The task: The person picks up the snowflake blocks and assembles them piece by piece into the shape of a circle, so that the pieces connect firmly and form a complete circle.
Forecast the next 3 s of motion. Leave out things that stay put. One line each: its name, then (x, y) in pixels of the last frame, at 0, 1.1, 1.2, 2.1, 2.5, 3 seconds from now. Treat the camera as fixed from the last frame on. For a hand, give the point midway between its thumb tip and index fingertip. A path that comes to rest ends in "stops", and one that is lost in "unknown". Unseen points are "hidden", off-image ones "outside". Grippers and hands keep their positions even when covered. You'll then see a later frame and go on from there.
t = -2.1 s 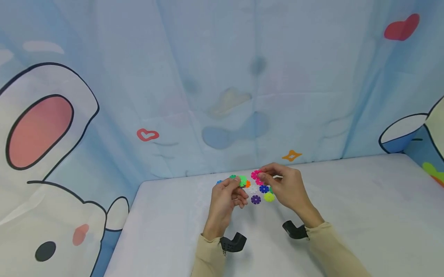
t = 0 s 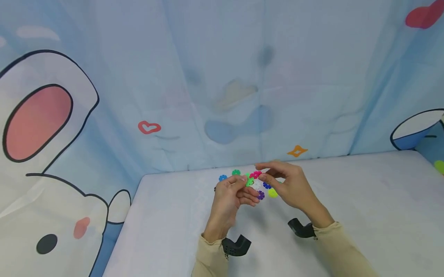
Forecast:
light green snowflake block: (249, 182) (245, 181) (245, 181) (249, 181) (250, 182) (255, 196)
pink snowflake block: (255, 175) (252, 174) (252, 174) (256, 175) (256, 177) (256, 186)
purple snowflake block: (261, 195) (265, 175) (268, 169) (266, 169) (264, 171) (256, 177)
right hand: (269, 172) (274, 176) (277, 170) (277, 167) (276, 169) (270, 174)

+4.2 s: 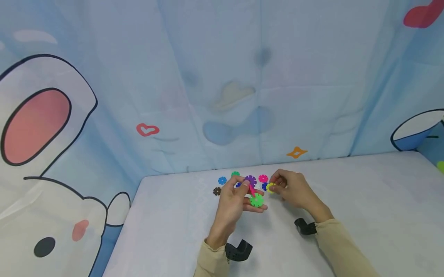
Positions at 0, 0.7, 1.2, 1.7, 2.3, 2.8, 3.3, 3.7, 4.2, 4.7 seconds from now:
light green snowflake block: (257, 201) (261, 204) (260, 206) (260, 208) (258, 198) (268, 197) (269, 193) (268, 202) (271, 211) (270, 212)
pink snowflake block: (253, 191) (257, 193) (257, 195) (256, 197) (251, 190) (259, 190) (259, 187) (262, 195) (265, 202) (265, 203)
purple snowflake block: (250, 182) (256, 183) (256, 185) (256, 188) (246, 183) (252, 185) (251, 185) (257, 188) (262, 193) (262, 194)
yellow snowflake block: (271, 187) (264, 173) (261, 176) (257, 179) (244, 175) (248, 175) (248, 178) (255, 179) (261, 183) (262, 183)
green snowflake block: (277, 187) (277, 187) (277, 187) (277, 187) (277, 187) (280, 189) (280, 183) (270, 168) (266, 171) (266, 169)
right hand: (281, 185) (277, 170) (273, 172) (269, 176) (283, 175) (285, 190) (287, 185) (282, 166) stops

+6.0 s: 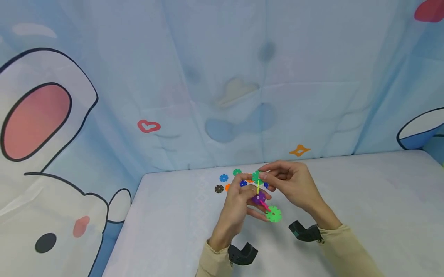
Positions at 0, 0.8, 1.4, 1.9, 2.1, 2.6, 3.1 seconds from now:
light green snowflake block: (274, 214) (278, 199) (281, 203) (284, 207) (284, 208) (287, 214) (288, 217)
pink snowflake block: (265, 205) (267, 197) (269, 200) (272, 204) (272, 204) (275, 209) (276, 211)
purple snowflake block: (259, 198) (258, 195) (260, 196) (262, 199) (263, 199) (266, 203) (266, 205)
green snowflake block: (257, 178) (248, 178) (251, 179) (255, 180) (255, 180) (259, 181) (260, 184)
dark blue snowflake block: (267, 185) (267, 185) (266, 179) (265, 175) (265, 173) (266, 169) (264, 174)
right hand: (272, 174) (281, 186) (277, 189) (276, 188) (278, 172) (280, 166) (277, 171)

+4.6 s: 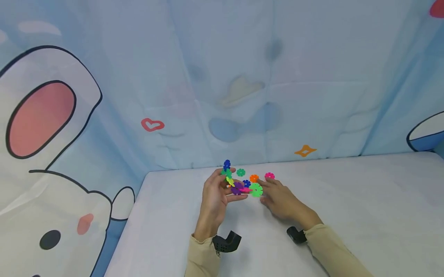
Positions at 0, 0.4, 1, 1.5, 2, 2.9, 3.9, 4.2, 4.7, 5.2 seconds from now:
light green snowflake block: (256, 189) (261, 193) (275, 210) (281, 220) (282, 218) (278, 214) (268, 207) (272, 202) (277, 205) (281, 208)
pink snowflake block: (246, 190) (250, 192) (263, 207) (269, 215) (271, 212) (269, 212) (258, 207) (261, 203) (266, 205) (270, 209)
purple snowflake block: (237, 189) (240, 190) (254, 202) (260, 209) (261, 207) (262, 207) (249, 205) (252, 204) (257, 205) (260, 209)
yellow snowflake block: (230, 182) (233, 184) (249, 193) (256, 199) (258, 198) (259, 202) (241, 197) (243, 197) (248, 199) (251, 201)
green snowflake block: (227, 173) (230, 176) (247, 184) (257, 189) (259, 188) (260, 193) (236, 190) (238, 190) (242, 191) (245, 194)
dark blue snowflake block: (227, 165) (229, 166) (248, 174) (260, 180) (261, 178) (260, 182) (234, 181) (237, 182) (241, 182) (244, 184)
white snowflake block: hidden hidden (274, 169) (269, 167) (265, 169) (264, 172) (234, 171) (236, 172) (241, 172) (245, 174)
pink snowflake block: (270, 177) (270, 177) (270, 177) (270, 177) (270, 177) (270, 177) (270, 177) (269, 176) (278, 189) (280, 194)
left hand: (243, 172) (244, 175) (259, 179) (270, 186) (270, 186) (271, 188) (247, 175) (250, 174) (254, 175) (254, 177)
right hand: (271, 196) (276, 194) (283, 171) (282, 164) (278, 168) (280, 174) (286, 170) (278, 184) (284, 191) (287, 194)

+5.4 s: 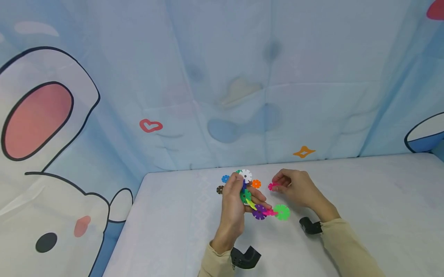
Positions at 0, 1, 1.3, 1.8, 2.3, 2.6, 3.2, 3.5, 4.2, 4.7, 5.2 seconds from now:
light green snowflake block: (282, 212) (285, 224) (287, 227) (285, 233) (241, 207) (236, 204) (245, 209) (249, 212) (253, 219) (256, 222) (258, 225)
pink snowflake block: (270, 212) (272, 224) (274, 226) (273, 230) (230, 208) (226, 206) (234, 210) (238, 212) (242, 217) (245, 220) (248, 223)
purple snowflake block: (259, 212) (260, 220) (262, 223) (261, 227) (220, 207) (216, 206) (225, 209) (228, 211) (232, 215) (234, 217) (238, 220)
yellow snowflake block: (251, 205) (253, 212) (256, 215) (256, 218) (213, 201) (209, 200) (218, 202) (221, 203) (226, 206) (230, 208) hidden
green snowflake block: (246, 197) (249, 200) (252, 203) (252, 204) (209, 192) (205, 192) (213, 193) (218, 194) (224, 197) (227, 198) (232, 199)
dark blue snowflake block: (244, 186) (248, 190) (249, 193) (250, 195) (205, 184) (201, 184) (209, 185) (214, 185) (221, 187) (227, 189) hidden
white snowflake block: (246, 176) (250, 179) (251, 182) (250, 184) (205, 174) (201, 174) (212, 174) (217, 175) (225, 177) (230, 180) hidden
pink snowflake block: (273, 186) (260, 174) (259, 176) (257, 178) (209, 167) (204, 167) (214, 168) (219, 170) (227, 171) (233, 173) (239, 177)
brown snowflake block: (220, 189) (220, 189) (220, 189) (220, 189) (220, 189) (220, 189) (233, 196) (238, 198) (244, 191) (251, 166) (249, 171)
left hand: (255, 179) (260, 182) (261, 184) (261, 185) (220, 176) (214, 175) (223, 176) (228, 177) (232, 178) (241, 177) (247, 179)
right hand: (285, 185) (275, 174) (274, 175) (271, 177) (263, 180) (250, 191) (246, 200) (249, 197) (254, 193) (268, 163) (266, 166)

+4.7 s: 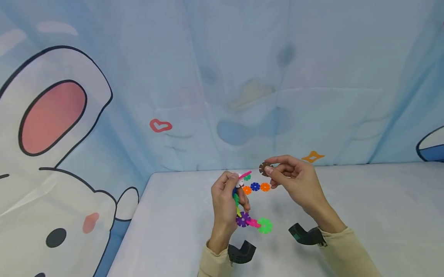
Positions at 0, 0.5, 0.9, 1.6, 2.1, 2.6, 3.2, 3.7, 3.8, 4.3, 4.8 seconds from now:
light green snowflake block: (265, 225) (267, 228) (269, 228) (262, 224) (256, 209) (260, 213) (264, 214) (270, 218) (270, 218) (278, 219) (281, 220)
pink snowflake block: (254, 223) (257, 226) (259, 227) (253, 223) (247, 213) (251, 216) (255, 217) (260, 220) (261, 221) (269, 223) (272, 223)
purple snowflake block: (243, 219) (247, 222) (250, 224) (242, 222) (238, 215) (241, 218) (245, 219) (250, 222) (251, 223) (259, 225) (262, 226)
yellow snowflake block: (239, 211) hidden hidden (237, 216) (229, 212) (233, 213) (236, 214) (242, 217) (242, 218) (251, 220) (253, 222)
green snowflake block: (236, 200) (241, 201) (239, 203) (234, 206) (222, 206) (225, 207) (229, 208) (234, 210) (235, 211) (242, 214) (245, 215)
dark blue snowflake block: (235, 191) hidden hidden hidden (216, 197) (220, 197) hidden hidden hidden hidden hidden
white snowflake block: (239, 182) hidden hidden (233, 190) (216, 187) (220, 187) (225, 188) (231, 190) (232, 191) (239, 193) hidden
pink snowflake block: (245, 175) (251, 179) (255, 182) (235, 179) (215, 178) (221, 178) (226, 178) (232, 180) (232, 180) (239, 183) hidden
brown snowflake block: (265, 168) (264, 173) (263, 176) (243, 171) (220, 169) (222, 170) (228, 170) (234, 173) (235, 173) (241, 174) (240, 177)
light blue snowflake block: (233, 181) (233, 181) (233, 181) (233, 181) (233, 181) (238, 182) (243, 183) (252, 167) (251, 168) (252, 171) (252, 173)
left hand: (250, 180) (256, 182) (258, 185) (246, 175) (229, 173) (235, 174) (240, 174) (246, 174) (247, 174) (253, 175) (254, 177)
right hand: (277, 166) (276, 169) (275, 173) (267, 170) (249, 183) (246, 191) (255, 186) (265, 167) (265, 168) (266, 171) (264, 173)

